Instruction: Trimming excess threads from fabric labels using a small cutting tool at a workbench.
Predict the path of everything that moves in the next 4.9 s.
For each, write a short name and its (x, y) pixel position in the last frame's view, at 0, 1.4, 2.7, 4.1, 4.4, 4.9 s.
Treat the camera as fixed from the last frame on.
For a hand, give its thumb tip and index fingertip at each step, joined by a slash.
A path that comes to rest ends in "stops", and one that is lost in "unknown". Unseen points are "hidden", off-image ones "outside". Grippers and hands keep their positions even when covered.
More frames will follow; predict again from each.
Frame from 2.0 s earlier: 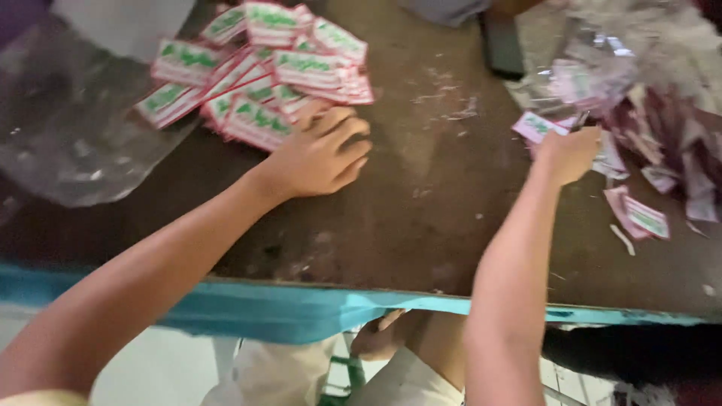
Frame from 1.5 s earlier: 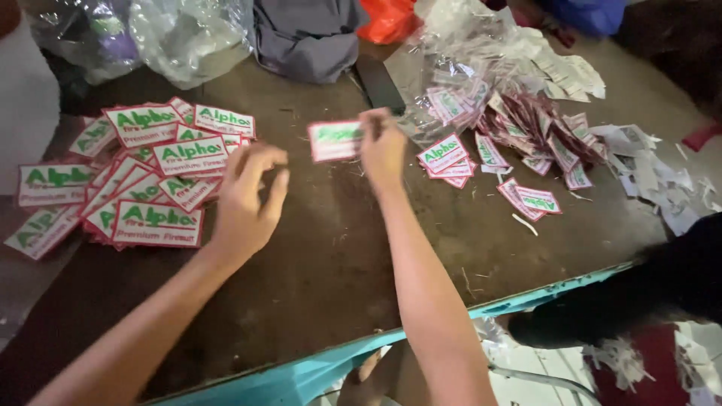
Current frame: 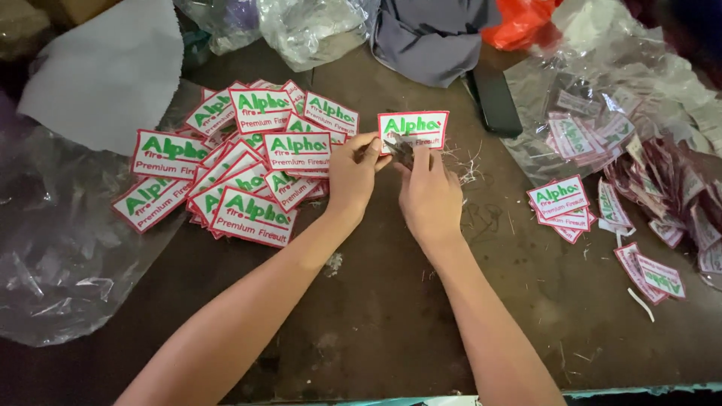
red-bordered Alpha fabric label: (413, 131) (408, 132) (410, 125) (390, 127) stops
small dark thread snips: (400, 149) (399, 154) (428, 138) (408, 151) stops
left hand: (377, 140)/(382, 133) (379, 143)/(382, 128) (388, 147)/(384, 135) (387, 144)/(382, 153) (394, 145)/(387, 158) (389, 141)/(382, 146)
right hand: (395, 166)/(417, 159) (398, 170)/(412, 165) (426, 151)/(431, 154) (406, 164)/(418, 161) (409, 166)/(419, 162) (407, 168)/(413, 162)

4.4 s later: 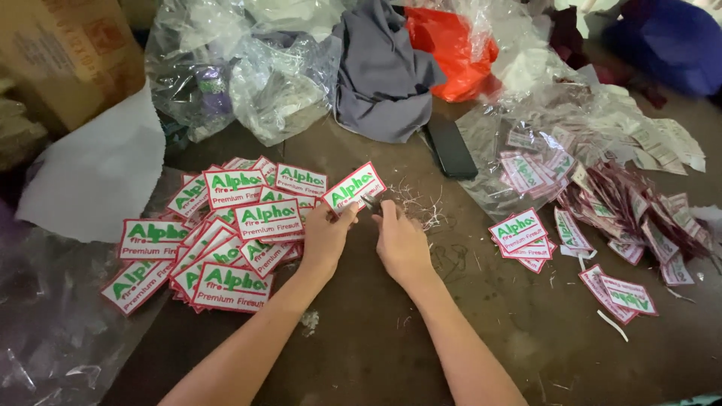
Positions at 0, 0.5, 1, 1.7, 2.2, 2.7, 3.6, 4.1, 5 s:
red-bordered Alpha fabric label: (354, 188) (351, 188) (353, 189) (363, 195) (368, 199) (368, 203) (367, 204) (367, 204) (359, 219)
small dark thread snips: (373, 205) (368, 206) (373, 202) (382, 201) (384, 198) (397, 196) (377, 203) (382, 202) (375, 211)
left hand: (356, 204)/(353, 215) (352, 201)/(347, 205) (343, 202)/(344, 202) (351, 206)/(354, 200) (354, 209)/(360, 201) (353, 209)/(360, 200) (356, 205)/(363, 196) (354, 206)/(360, 197) (350, 206)/(353, 214)
right hand: (375, 219)/(384, 214) (373, 221)/(379, 215) (379, 216)/(381, 212) (380, 213)/(393, 207) (380, 212)/(394, 204) (400, 207)/(397, 207) (377, 216)/(387, 212) (384, 213)/(391, 210) (381, 223)/(384, 217)

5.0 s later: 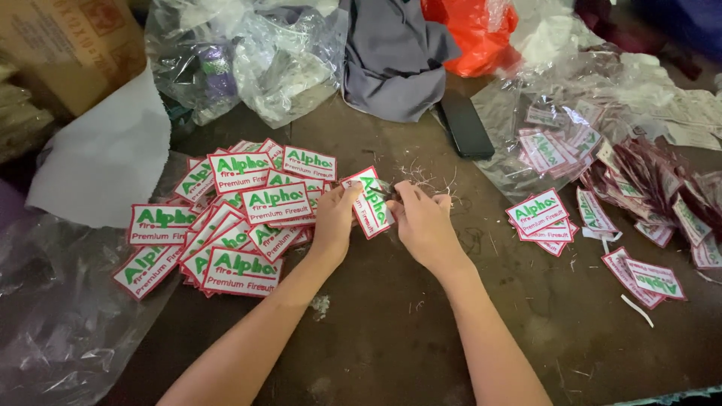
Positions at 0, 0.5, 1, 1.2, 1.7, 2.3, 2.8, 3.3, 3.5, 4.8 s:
red-bordered Alpha fabric label: (369, 202) (371, 195) (378, 176) (380, 178) (381, 178) (379, 174) (383, 176) (378, 173) (376, 169) (382, 176)
small dark thread snips: (386, 193) (408, 175) (383, 189) (383, 191) (384, 192) (385, 188) (387, 189) (414, 177) (385, 186) (390, 191)
left hand: (360, 188)/(363, 197) (360, 184)/(366, 193) (367, 183)/(363, 174) (364, 184)/(365, 178) (366, 189)/(372, 185) (363, 186)/(368, 179) (373, 187)/(376, 182) (362, 186)/(365, 178) (361, 183)/(362, 174) (367, 189)/(371, 183)
right hand: (391, 206)/(395, 199) (410, 189)/(418, 184) (379, 205)/(396, 203) (380, 204)/(396, 199) (380, 202)/(394, 200) (380, 202)/(397, 199) (382, 201)/(395, 197) (417, 187)/(414, 187) (385, 201)/(393, 199) (392, 201)/(401, 197)

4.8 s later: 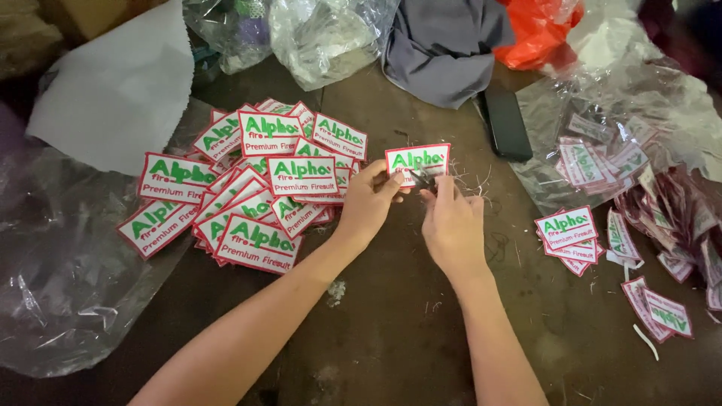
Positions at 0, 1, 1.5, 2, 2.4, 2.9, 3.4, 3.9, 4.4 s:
red-bordered Alpha fabric label: (417, 164) (412, 160) (412, 166) (412, 171) (411, 167) (389, 157) (387, 157) (395, 160) (387, 152)
small dark thread snips: (424, 180) (432, 176) (419, 181) (473, 165) (457, 183) (467, 184) (428, 179) (429, 176) (423, 183)
left hand: (399, 174)/(403, 169) (395, 174)/(387, 158) (397, 181)/(398, 166) (394, 179)/(398, 174) (397, 172)/(398, 168) (400, 173)/(395, 174) (395, 175)/(394, 179) (403, 180)/(399, 182) (398, 168)/(395, 175)
right hand: (424, 192)/(435, 189) (430, 190)/(443, 185) (420, 192)/(428, 189) (472, 176)/(470, 175) (427, 187)/(432, 195) (460, 179)/(465, 175) (429, 191)/(439, 177) (435, 186)/(436, 179) (425, 192)/(430, 181)

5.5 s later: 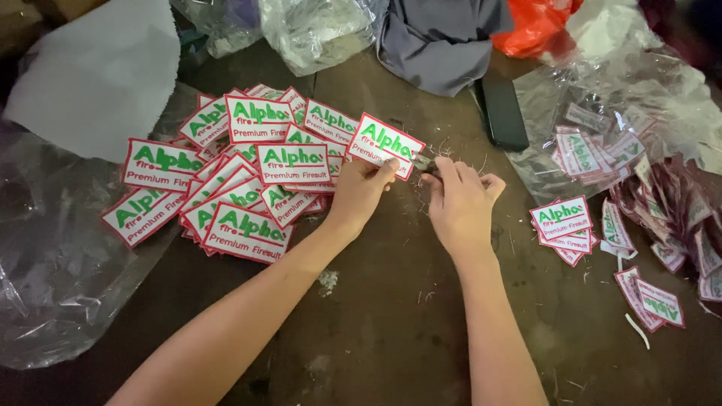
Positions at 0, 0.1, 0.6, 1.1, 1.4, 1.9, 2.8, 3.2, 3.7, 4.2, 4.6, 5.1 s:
red-bordered Alpha fabric label: (386, 145) (387, 147) (383, 144) (383, 145) (393, 148) (416, 156) (420, 155) (419, 156) (415, 147) stops
left hand: (396, 163)/(395, 176) (397, 164)/(394, 179) (392, 162)/(391, 182) (393, 163)/(391, 182) (401, 170)/(388, 154) (396, 155)/(404, 148) (397, 162)/(402, 149) (399, 165)/(402, 152) (396, 157)/(398, 144) (397, 161)/(402, 150) (394, 159)/(401, 150) (400, 167)/(404, 160)
right hand: (424, 175)/(436, 166) (424, 174)/(435, 166) (427, 181)/(432, 178) (425, 181)/(433, 182) (418, 174)/(429, 173) (407, 180)/(424, 177) (412, 179)/(427, 177) (414, 177)/(427, 181) (403, 178)/(426, 179) (404, 180)/(424, 187) (402, 181)/(422, 189) (409, 180)/(424, 183)

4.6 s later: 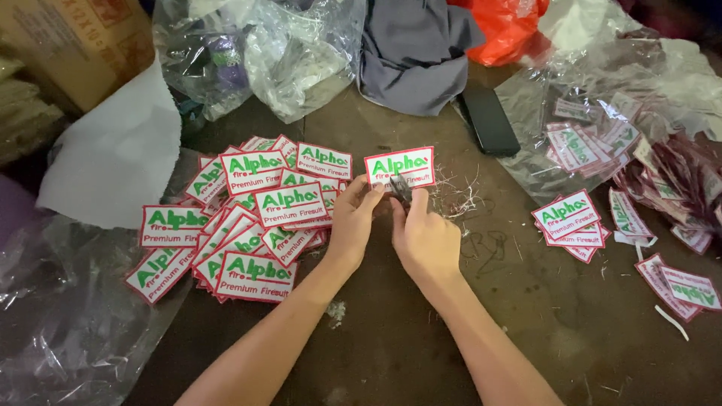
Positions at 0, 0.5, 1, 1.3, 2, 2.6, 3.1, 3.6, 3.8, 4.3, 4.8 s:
left hand: (381, 185)/(387, 174) (390, 190)/(394, 183) (392, 190)/(391, 181) (393, 189)/(391, 177) (390, 195)/(384, 177) (388, 198)/(389, 181) (387, 194)/(384, 173) (393, 197)/(386, 176) stops

